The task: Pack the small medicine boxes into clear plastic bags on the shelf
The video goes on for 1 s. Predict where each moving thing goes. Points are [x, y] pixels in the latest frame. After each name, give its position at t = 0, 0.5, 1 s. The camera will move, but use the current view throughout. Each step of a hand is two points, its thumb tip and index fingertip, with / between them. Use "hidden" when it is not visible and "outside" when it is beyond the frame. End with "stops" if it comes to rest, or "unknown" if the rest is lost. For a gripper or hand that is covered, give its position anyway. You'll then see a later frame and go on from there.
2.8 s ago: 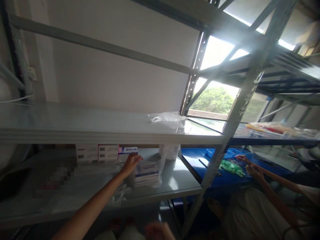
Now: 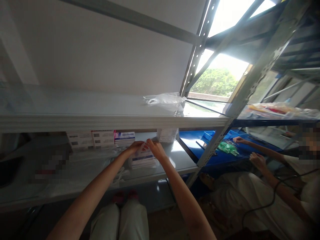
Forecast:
left hand: [145, 145]/[146, 146] [145, 145]/[145, 146] [131, 149]/[133, 151]
right hand: [147, 145]/[146, 144] [146, 146]/[147, 146] [152, 149]/[154, 150]

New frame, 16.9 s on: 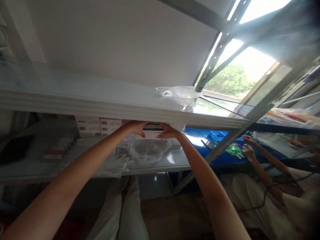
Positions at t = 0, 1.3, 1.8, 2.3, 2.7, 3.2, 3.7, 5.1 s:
stack of white and blue medicine boxes: [153, 131] [154, 153] [153, 152] [153, 151] [152, 151] [148, 155] stops
left hand: [144, 138]/[152, 123] [147, 159]/[154, 144] [146, 159]/[152, 143] [145, 157]/[151, 143] [139, 156]/[138, 140] [133, 151]/[133, 153] unknown
right hand: [158, 138]/[154, 125] [164, 158]/[157, 142] [161, 148]/[161, 148] [162, 137]/[161, 137] [163, 151]/[165, 143] [165, 153]/[164, 155] [170, 139]/[166, 135] [146, 141]/[148, 141]

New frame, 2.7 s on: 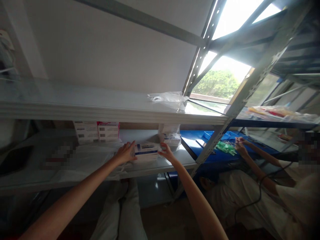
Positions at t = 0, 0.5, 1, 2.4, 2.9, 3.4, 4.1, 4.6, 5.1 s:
left hand: [136, 158]/[135, 143] [130, 154]/[130, 156] unknown
right hand: [158, 152]/[160, 145] [160, 154]/[159, 155] [163, 139]/[160, 137] [141, 143]/[143, 143] unknown

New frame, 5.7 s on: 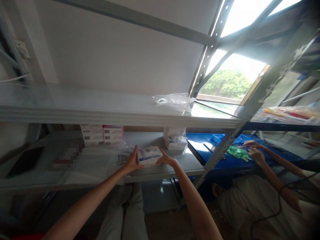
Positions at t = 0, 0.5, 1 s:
stack of white and blue medicine boxes: [149, 157] [172, 139] [179, 141]
clear plastic bag: [149, 155] [172, 138] [179, 141]
left hand: [143, 167]/[136, 145] [166, 146]/[162, 130] [175, 141]/[172, 136]
right hand: [156, 164]/[156, 145] [180, 145]/[179, 132] [187, 139]/[188, 138]

